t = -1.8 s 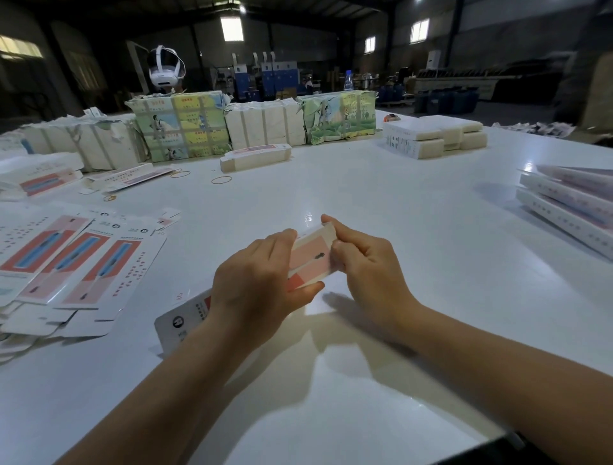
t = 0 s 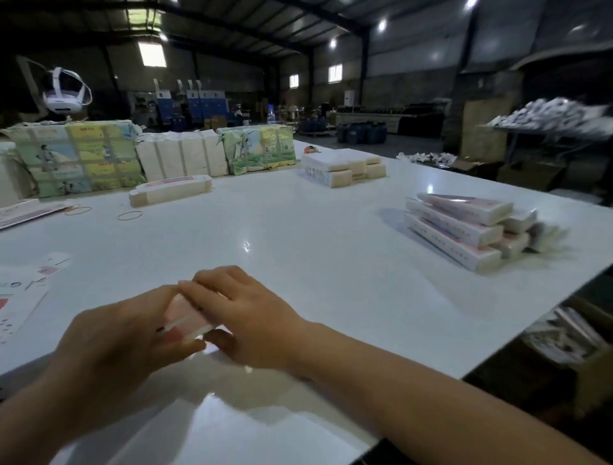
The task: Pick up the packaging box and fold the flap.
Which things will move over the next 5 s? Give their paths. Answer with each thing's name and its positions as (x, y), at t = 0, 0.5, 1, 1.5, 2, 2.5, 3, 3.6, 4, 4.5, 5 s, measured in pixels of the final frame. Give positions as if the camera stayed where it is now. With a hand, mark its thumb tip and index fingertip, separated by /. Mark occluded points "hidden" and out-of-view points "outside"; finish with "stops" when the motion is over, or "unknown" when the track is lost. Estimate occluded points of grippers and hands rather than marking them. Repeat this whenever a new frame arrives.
white and pink toothbrush box: (158, 328) (428, 149) (402, 195) stops
white and pink toothbrush box: outside outside outside outside outside (6, 298) (169, 307) (136, 298) (101, 353) (79, 370) (109, 334)
right hand: (212, 331)/(193, 279) (437, 175)/(437, 160) (411, 173)/(415, 153) (228, 298)/(226, 302) (224, 300)/(220, 303) (225, 303)/(220, 304) (230, 275)/(226, 283) (227, 254)/(207, 266) (206, 288)/(201, 285) (200, 298)/(187, 294) (227, 271)/(221, 271)

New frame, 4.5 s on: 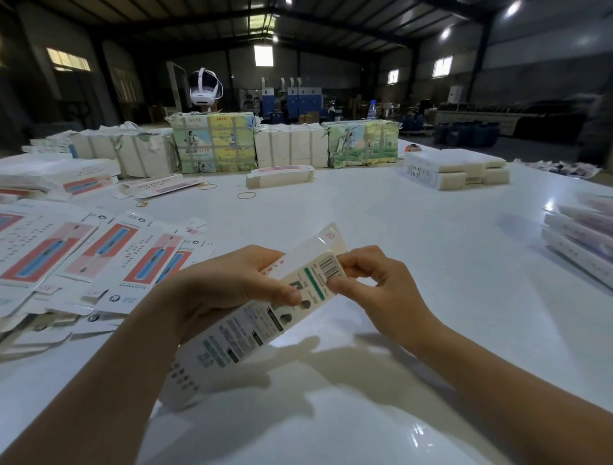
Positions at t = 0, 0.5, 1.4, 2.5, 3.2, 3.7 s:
white and pink toothbrush box: (257, 316) (264, 292) (269, 291) (268, 294) (275, 286) (273, 286)
left hand: (302, 297)/(307, 283) (323, 286)/(306, 232) (312, 311)/(295, 256) (318, 300)/(300, 254) (310, 288)/(299, 251) (312, 293)/(297, 249)
right hand: (328, 278)/(325, 271) (350, 258)/(347, 256) (348, 263)/(345, 244) (343, 267)/(337, 238) (354, 243)/(340, 240) (356, 260)/(330, 248)

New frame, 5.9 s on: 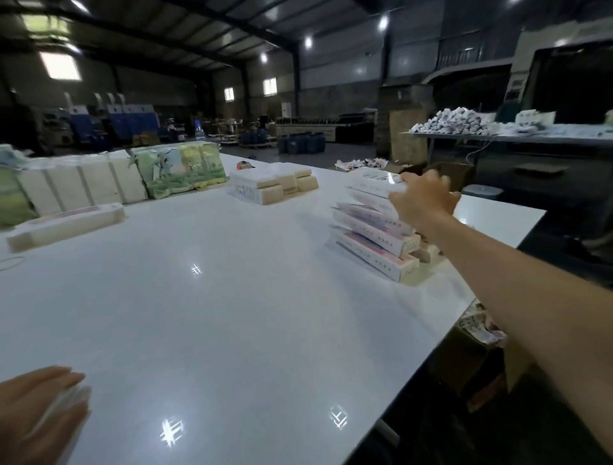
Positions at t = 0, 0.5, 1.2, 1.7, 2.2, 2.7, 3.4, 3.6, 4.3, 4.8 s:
white and pink toothbrush box: (383, 182) (179, 260) stops
right hand: (395, 191)/(407, 175) (118, 377)/(132, 371) (117, 384)/(98, 368) (124, 325)/(124, 312) (134, 314)/(133, 285) (104, 357)/(90, 315) (109, 350)/(78, 333) (100, 358)/(68, 341) (105, 357)/(65, 352) (114, 363)/(98, 368)

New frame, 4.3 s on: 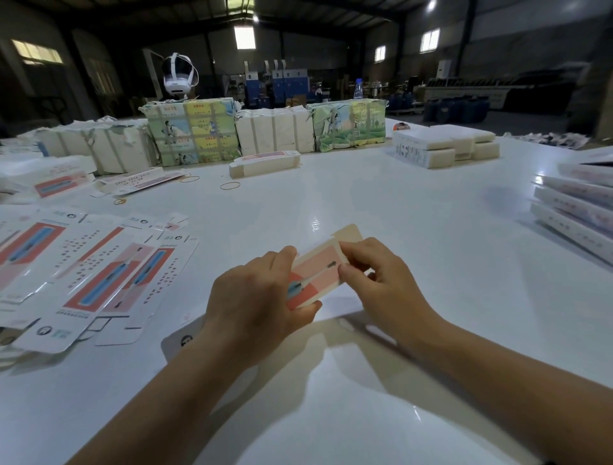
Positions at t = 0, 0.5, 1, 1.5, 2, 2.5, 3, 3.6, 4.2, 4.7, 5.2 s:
white and pink toothbrush box: (265, 297) (264, 303) (249, 304) (254, 299) (250, 307) (245, 306) (285, 274) (579, 235) (553, 231) stops
white and pink toothbrush box: (101, 286) (101, 286) (101, 286) (101, 286) (101, 286) (101, 286) (101, 286) (101, 286) (101, 286) (86, 289) (85, 277)
left hand: (313, 314)/(289, 262) (321, 307)/(297, 252) (308, 309)/(284, 256) (313, 302)/(288, 251) (316, 297)/(287, 255) (308, 306)/(283, 256) (300, 291)/(286, 245) (308, 297)/(312, 283) (315, 295)/(318, 295) (153, 268)/(102, 249) (118, 278)/(71, 248)
right hand: (336, 262)/(319, 248) (338, 270)/(333, 268) (332, 258)/(318, 240) (341, 251)/(320, 240) (334, 272)/(321, 238) (317, 284)/(322, 226) (330, 291)/(317, 251) (607, 251)/outside (329, 272)/(320, 265) (318, 289)/(310, 290) (317, 290)/(310, 288)

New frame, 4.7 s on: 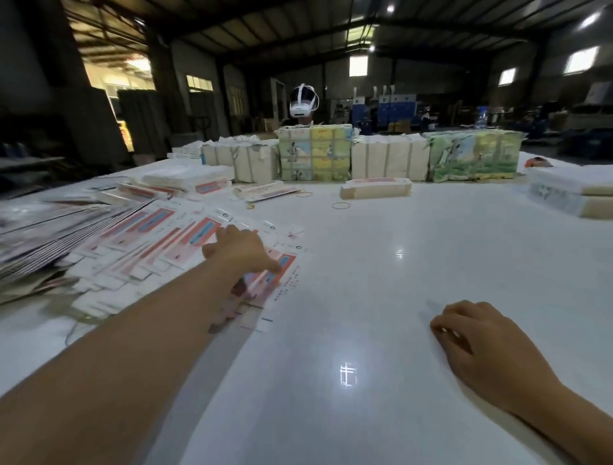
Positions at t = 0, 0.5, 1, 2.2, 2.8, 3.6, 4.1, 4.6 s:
white and pink toothbrush box: (239, 278) (236, 267) (295, 252) (393, 323) (378, 316) (384, 326) (379, 327) (377, 325)
left hand: (282, 271)/(246, 246) (251, 273)/(224, 241) (318, 267)/(293, 233) (446, 331)/(416, 274) (432, 319)/(402, 285) (446, 341)/(418, 294) (446, 336)/(421, 292) (448, 329)/(425, 273)
right hand: (440, 331)/(428, 329) (437, 331)/(428, 327) (439, 316)/(429, 305) (462, 315)/(454, 304) (465, 305)/(457, 294) (453, 309)/(441, 291) (460, 313)/(441, 313) (463, 303)/(448, 285)

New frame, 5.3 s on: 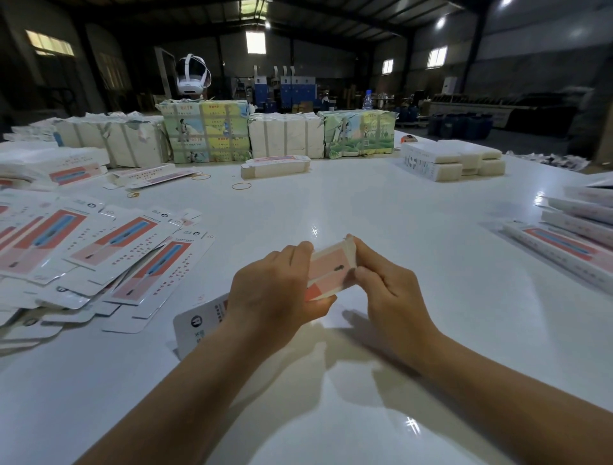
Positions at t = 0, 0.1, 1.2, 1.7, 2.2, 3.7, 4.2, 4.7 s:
white and pink toothbrush box: (266, 295) (266, 297) (268, 297) (534, 204) (568, 222) hidden hidden hidden
white and pink toothbrush box: (119, 239) (119, 239) hidden hidden hidden (105, 226) (70, 219) (260, 240)
left hand: (326, 306)/(301, 261) (326, 306)/(301, 264) (314, 314)/(299, 283) unknown
right hand: (359, 264)/(331, 253) (353, 265)/(332, 245) (322, 317)/(304, 257) (564, 224)/(558, 198) (562, 212)/(562, 188) (316, 285)/(309, 280) (314, 279)/(303, 275) (378, 210)/(340, 242)

